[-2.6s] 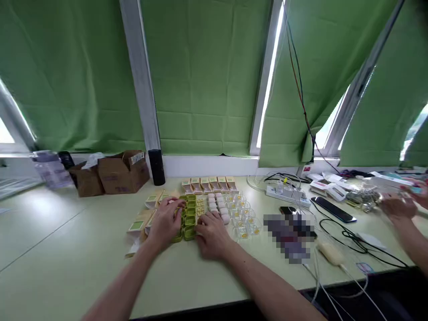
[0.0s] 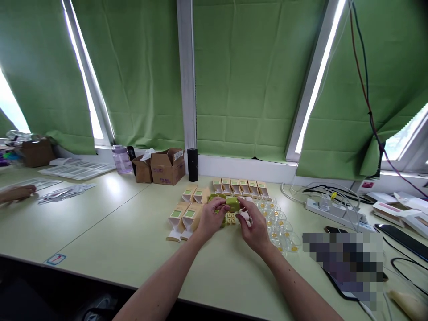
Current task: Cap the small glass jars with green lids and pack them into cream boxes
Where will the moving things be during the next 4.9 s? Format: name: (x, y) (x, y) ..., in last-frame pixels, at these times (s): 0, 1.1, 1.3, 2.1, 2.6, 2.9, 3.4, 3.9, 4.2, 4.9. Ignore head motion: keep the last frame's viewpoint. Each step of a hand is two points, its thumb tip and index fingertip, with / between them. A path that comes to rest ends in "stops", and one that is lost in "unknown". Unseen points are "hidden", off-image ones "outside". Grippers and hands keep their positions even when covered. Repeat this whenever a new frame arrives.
small pale yellow insert: hidden hidden hidden hidden hidden hidden (234, 220) (243, 203) (240, 207) hidden
left hand: (230, 205)/(230, 205) (231, 209)/(231, 202) (234, 213)/(233, 201) (229, 207)/(226, 191) (230, 209)/(223, 193) (230, 210)/(224, 193) (230, 209)/(224, 193) (232, 213)/(229, 197) (234, 216)/(232, 198) (235, 221)/(238, 204)
right hand: (240, 215)/(238, 200) (240, 212)/(241, 202) (242, 211)/(241, 204) (246, 207)/(244, 206) (241, 230)/(234, 230) (240, 230)/(234, 231) (237, 221)/(233, 223) (246, 206)/(243, 204) (242, 208)/(242, 206) (242, 211)/(237, 211)

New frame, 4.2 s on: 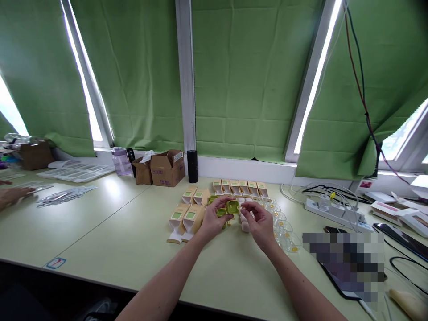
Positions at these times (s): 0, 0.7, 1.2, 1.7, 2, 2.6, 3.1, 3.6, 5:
left hand: (234, 217)/(232, 200) (235, 222)/(238, 205) (237, 223)/(240, 207) (239, 223)/(238, 206) (240, 223)/(238, 206) (238, 217)/(236, 203) (233, 210)/(231, 210) (234, 210)/(230, 213) (229, 206)/(226, 210)
right hand: (243, 209)/(242, 207) (242, 212)/(237, 213) (242, 213)/(238, 215) (241, 214)/(238, 216) (241, 214)/(238, 215) (240, 218)/(237, 200) (241, 216)/(240, 203) stops

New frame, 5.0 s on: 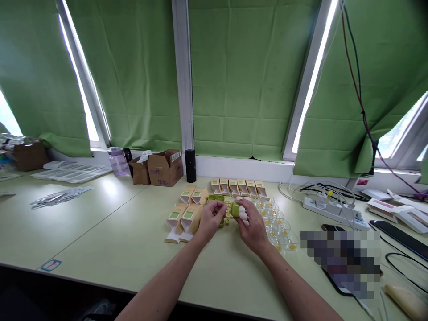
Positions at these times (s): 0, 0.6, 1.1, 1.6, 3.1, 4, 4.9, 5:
green square lid: (235, 210) (236, 209) (234, 209) (233, 208) (236, 206) (236, 206) (228, 202) (227, 201)
left hand: (227, 206)/(224, 209) (232, 217)/(234, 201) (230, 214)/(233, 202) (229, 214)/(233, 201) (229, 210)/(231, 204) (228, 208)/(229, 204) (230, 207)/(226, 195) (227, 205)/(225, 193)
right hand: (239, 215)/(237, 203) (240, 216)/(238, 201) (240, 217)/(233, 209) (239, 216)/(232, 208) (242, 210)/(239, 200) (237, 213)/(238, 201) (252, 201)/(250, 196) (252, 203)/(250, 201)

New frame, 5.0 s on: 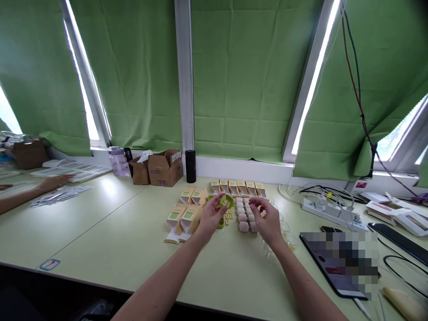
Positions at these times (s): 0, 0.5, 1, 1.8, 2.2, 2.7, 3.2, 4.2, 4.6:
pale pink rounded piece: (253, 227) (253, 225) (250, 209) (241, 206) (242, 207) (240, 205) stops
left hand: (228, 206)/(225, 194) (225, 204)/(222, 194) (225, 204)/(222, 194) (221, 200)/(222, 195) (220, 199)/(221, 193) (222, 200)/(222, 195) (228, 205)/(227, 199) (236, 215)/(231, 201) (233, 214)/(232, 197)
right hand: (252, 204)/(250, 202) (258, 227)/(255, 227) (252, 213)/(254, 208) (243, 206)/(243, 201) (240, 207)/(240, 202) (241, 207)/(241, 201) (236, 208)/(236, 204) (235, 209)/(234, 202) (237, 207)/(237, 202)

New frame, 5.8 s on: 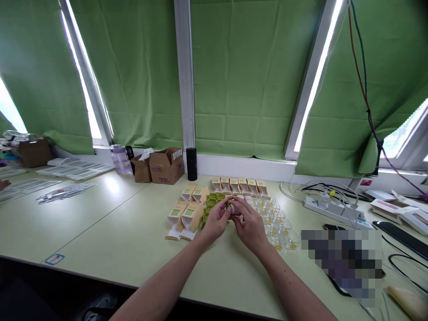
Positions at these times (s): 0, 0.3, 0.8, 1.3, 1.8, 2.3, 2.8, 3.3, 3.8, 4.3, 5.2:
left hand: (232, 207)/(235, 197) (234, 208)/(236, 197) (234, 207)/(235, 199) (234, 206)/(234, 200) (238, 211)/(236, 199) (237, 210)/(237, 201) (237, 210)/(237, 201) (233, 206)/(233, 197) (228, 207)/(228, 195) (230, 211)/(234, 196) (226, 199)/(228, 202)
right hand: (236, 214)/(230, 201) (236, 214)/(231, 202) (236, 214)/(230, 202) (235, 214)/(231, 202) (237, 215)/(233, 203) (237, 215)/(231, 203) (236, 214)/(231, 204) (236, 213)/(236, 201) (240, 202)/(242, 199) (243, 202)/(239, 207) (244, 202)/(238, 206)

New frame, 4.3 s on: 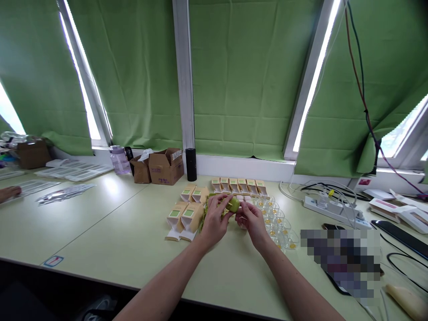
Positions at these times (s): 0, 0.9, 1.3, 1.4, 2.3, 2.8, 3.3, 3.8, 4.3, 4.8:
green square lid: (233, 205) (225, 200) (219, 194) (219, 194) (217, 194) (217, 194) (218, 193) (221, 194) (223, 198) (224, 204)
pale pink rounded piece: (239, 207) (230, 201) (225, 196) (224, 196) (222, 195) (222, 196) (223, 196) (225, 199) (228, 201) (229, 205)
small clear jar with yellow sticker: (282, 240) (282, 240) (270, 228) (267, 225) (243, 201) (238, 201) (239, 204) (235, 204) (233, 205) (232, 207)
left hand: (229, 211)/(234, 196) (225, 199)/(228, 203) (218, 195)/(223, 199) (217, 194)/(222, 198) (216, 194)/(221, 197) (217, 195)/(221, 198) (218, 195)/(222, 199) (222, 197)/(224, 199) (224, 198)/(225, 200) (229, 201)/(228, 202)
right hand: (242, 202)/(238, 208) (243, 203)/(238, 206) (265, 208)/(263, 206) (273, 214)/(269, 212) (247, 203)/(251, 201) (246, 200)/(245, 199) (242, 201)/(244, 197) (240, 201)/(239, 199) (241, 203)/(238, 200) (237, 207)/(237, 201)

